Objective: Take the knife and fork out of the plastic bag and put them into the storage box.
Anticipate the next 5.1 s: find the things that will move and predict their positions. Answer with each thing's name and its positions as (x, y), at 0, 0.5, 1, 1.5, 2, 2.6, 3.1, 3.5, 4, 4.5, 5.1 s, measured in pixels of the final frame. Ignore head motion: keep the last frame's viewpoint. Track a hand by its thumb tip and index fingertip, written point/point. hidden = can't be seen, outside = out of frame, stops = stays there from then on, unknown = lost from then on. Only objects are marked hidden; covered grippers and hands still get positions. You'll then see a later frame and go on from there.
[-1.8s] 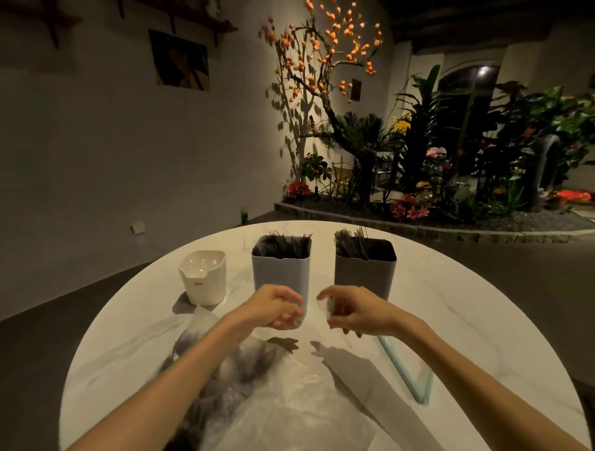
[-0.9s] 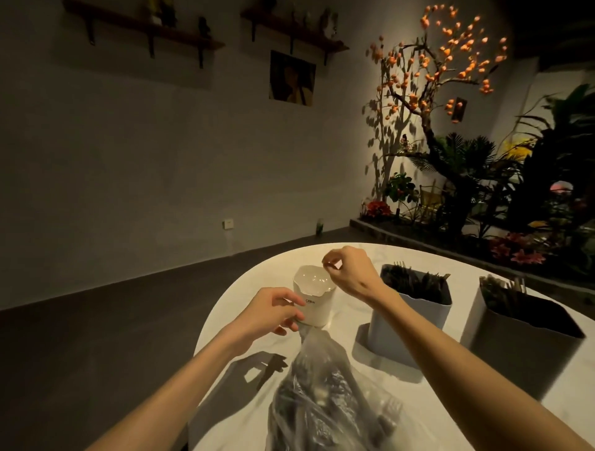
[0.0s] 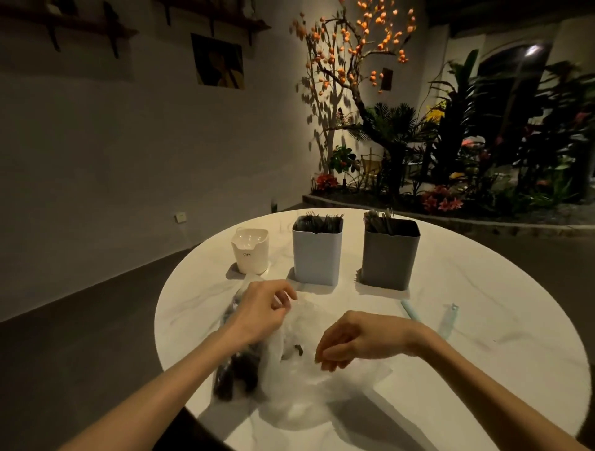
translucent plastic bag: (288, 358) (275, 327) (282, 322) (285, 340) (282, 326) (292, 313) (292, 319) (315, 330) (305, 370) (313, 354) (313, 354)
small bunch of black plastic forks: hidden hidden (271, 323) (280, 320) (289, 317) (313, 304) (371, 299) (385, 242) (343, 292) (326, 285) (318, 288)
left hand: (289, 302)/(297, 298) (253, 319)/(254, 280) (249, 310)/(244, 267) (255, 336)/(249, 300) (254, 333)/(261, 277) (266, 320)/(266, 252) (268, 291)/(269, 251) (312, 273)/(317, 262) (311, 350)/(332, 333) (340, 271)/(343, 279) (336, 266)/(341, 265)
right hand: (323, 349)/(313, 351) (295, 317)/(282, 314) (255, 314)/(278, 323) unknown

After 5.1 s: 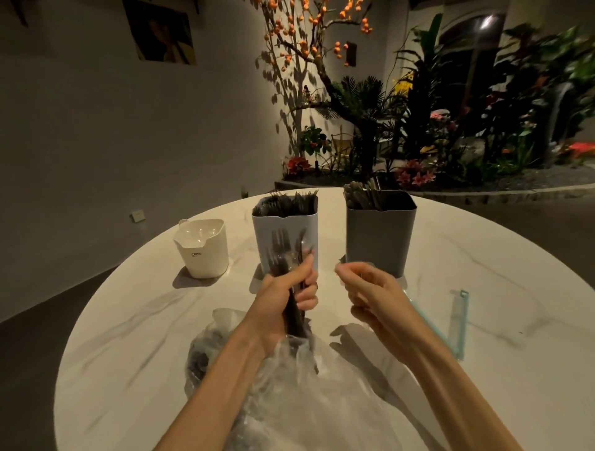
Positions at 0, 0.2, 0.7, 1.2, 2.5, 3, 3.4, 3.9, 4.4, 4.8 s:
small bunch of black plastic forks: (293, 293) (315, 307) (319, 312) stops
bunch of clear plastic utensils: hidden hidden hidden (345, 284) (388, 273) (402, 270) (380, 272) (356, 295) (370, 281) (380, 268)
left hand: (316, 260)/(322, 257) (338, 287)/(347, 291) (337, 307)/(346, 295) (342, 290)/(354, 298) (338, 285)/(354, 296) (342, 288)/(350, 309) (341, 286)/(346, 298) (339, 301)/(346, 311) (344, 296)/(353, 308) (341, 295)/(349, 309)
right hand: (334, 265)/(331, 276) (334, 262)/(335, 265) (319, 285)/(320, 293) (360, 256)/(351, 265) (392, 253)/(378, 261) (398, 239)/(381, 254) (368, 253)/(355, 250) (332, 285)/(331, 270) (343, 270)/(344, 274) (369, 251)/(367, 262)

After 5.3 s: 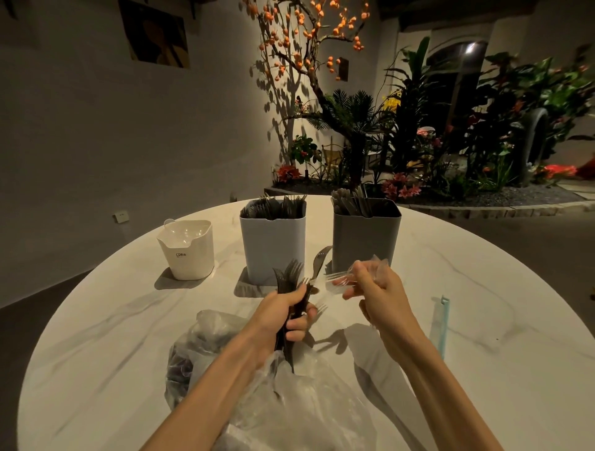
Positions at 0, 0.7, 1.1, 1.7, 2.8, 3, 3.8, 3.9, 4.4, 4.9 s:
small bunch of black plastic forks: (291, 309) (299, 313) (267, 273) (115, 252) (110, 259) (115, 255) (264, 237) (285, 255) (321, 277) (334, 271)
bunch of clear plastic utensils: (363, 275) (354, 289) (350, 273) (198, 175) (173, 235) hidden hidden hidden hidden hidden
left hand: (309, 288)/(316, 307) (337, 292)/(335, 310) (303, 251)/(277, 283) (153, 239)/(138, 258) (145, 245)/(127, 263) (148, 236)/(136, 252) (285, 193)/(306, 196) (310, 209)/(322, 215) (333, 279)/(337, 264) (347, 283)/(351, 278)
right hand: (357, 257)/(347, 268) (344, 264)/(328, 272) (335, 257)/(327, 270) (161, 167)/(182, 185) (166, 205)/(168, 220) (161, 224)/(173, 222) (345, 90)/(330, 91) (424, 94)/(407, 92) (312, 244)/(315, 248) (337, 234)/(325, 237)

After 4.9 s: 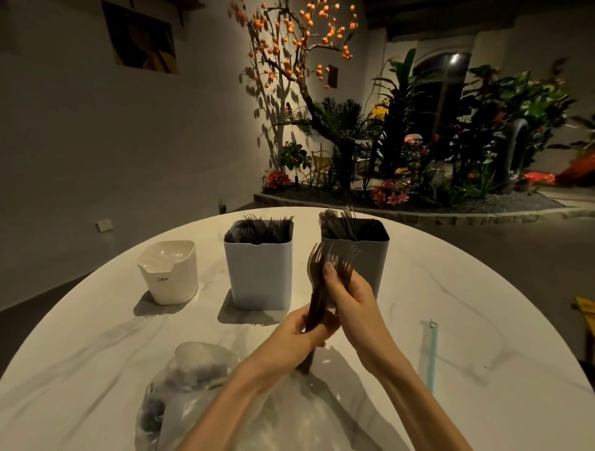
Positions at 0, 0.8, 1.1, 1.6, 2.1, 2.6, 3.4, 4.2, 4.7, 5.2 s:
translucent plastic bag: (256, 409) (256, 409) (256, 409) (256, 409) (256, 409) (256, 409) (256, 409) (222, 435) (209, 423) (184, 425)
small bunch of black plastic forks: (321, 302) (345, 323) (335, 316) (310, 173) (279, 208) (257, 227) hidden hidden hidden hidden
thick bunch of black plastic forks: hidden hidden hidden hidden hidden hidden hidden (197, 442) (162, 421) (146, 442)
left hand: (334, 314)/(339, 308) (337, 355)/(332, 286) (334, 375)/(326, 333) (279, 229)/(264, 203) (271, 234)/(266, 222) (265, 233)/(263, 221) (269, 368)/(261, 329) (187, 425)/(195, 360) (129, 354)/(150, 336) (143, 357)/(141, 355)
right hand: (323, 266)/(311, 267) (310, 276)/(321, 290) (300, 294)/(316, 319) (290, 140)/(304, 170) (254, 196)/(265, 204) (258, 202)/(260, 221) (266, 354)/(303, 364) (224, 409)/(201, 362) (173, 439)/(140, 447) outside

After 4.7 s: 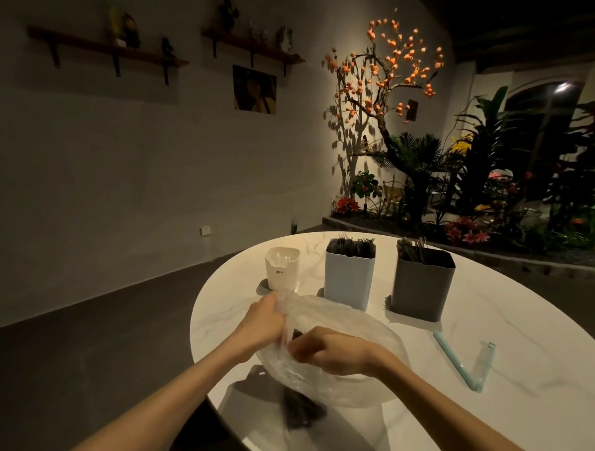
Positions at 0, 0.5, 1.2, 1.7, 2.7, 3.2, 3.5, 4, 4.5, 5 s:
translucent plastic bag: (321, 358) (307, 354) (319, 359) (321, 348) (332, 344) (338, 334) (322, 333) (331, 350) (371, 359) (371, 359)
thick bunch of black plastic forks: (299, 346) (294, 352) (303, 355) (311, 340) (329, 327) (341, 302) (338, 306) (382, 334) (405, 293) (381, 331)
left hand: (285, 305)/(293, 298) (293, 307)/(289, 308) (294, 289)/(294, 284) (306, 285)/(294, 275) (289, 350)/(292, 347) (308, 344)/(303, 350) (291, 336)/(286, 333) (306, 267)/(317, 275) (368, 336)/(376, 330) (386, 308)/(391, 309)
right hand: (307, 355)/(287, 357) (325, 366)/(310, 375) (295, 355)/(299, 350) (294, 331)/(292, 334) (314, 332)/(314, 326) (325, 306)/(320, 310) (321, 297)/(325, 297) (373, 349)/(374, 352) (383, 288)/(386, 294) (367, 318)/(359, 312)

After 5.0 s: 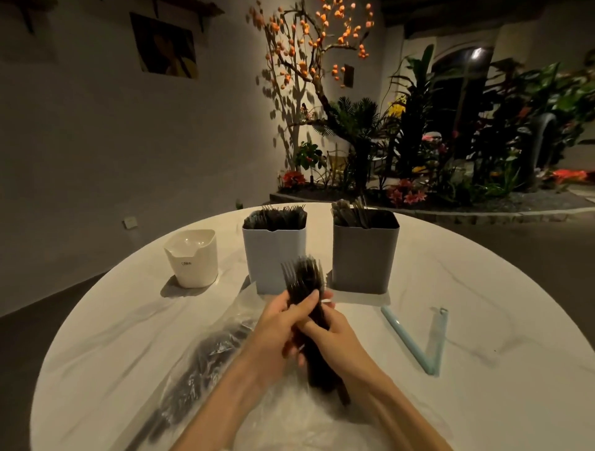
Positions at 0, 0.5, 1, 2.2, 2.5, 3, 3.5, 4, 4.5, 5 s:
thick bunch of black plastic forks: (314, 325) (314, 329) (314, 323) (306, 327) (307, 330) (328, 308) (322, 313) (329, 151) (303, 186) (286, 210)
left hand: (317, 294)/(325, 293) (315, 299)/(313, 287) (305, 291)/(306, 291) (313, 288)/(324, 295) (320, 296)/(331, 296) (328, 274)/(336, 265) (356, 308)/(342, 299) (316, 213)/(298, 189) (286, 215)/(285, 206) (284, 218)/(280, 201)
right hand: (296, 311)/(286, 304) (315, 286)/(289, 305) (318, 292)/(297, 296) (308, 295)/(294, 299) (303, 293)/(291, 302) (289, 298)/(305, 295) (309, 327)/(312, 342) (309, 128)/(308, 163) (277, 172)/(287, 194) (272, 170)/(295, 148)

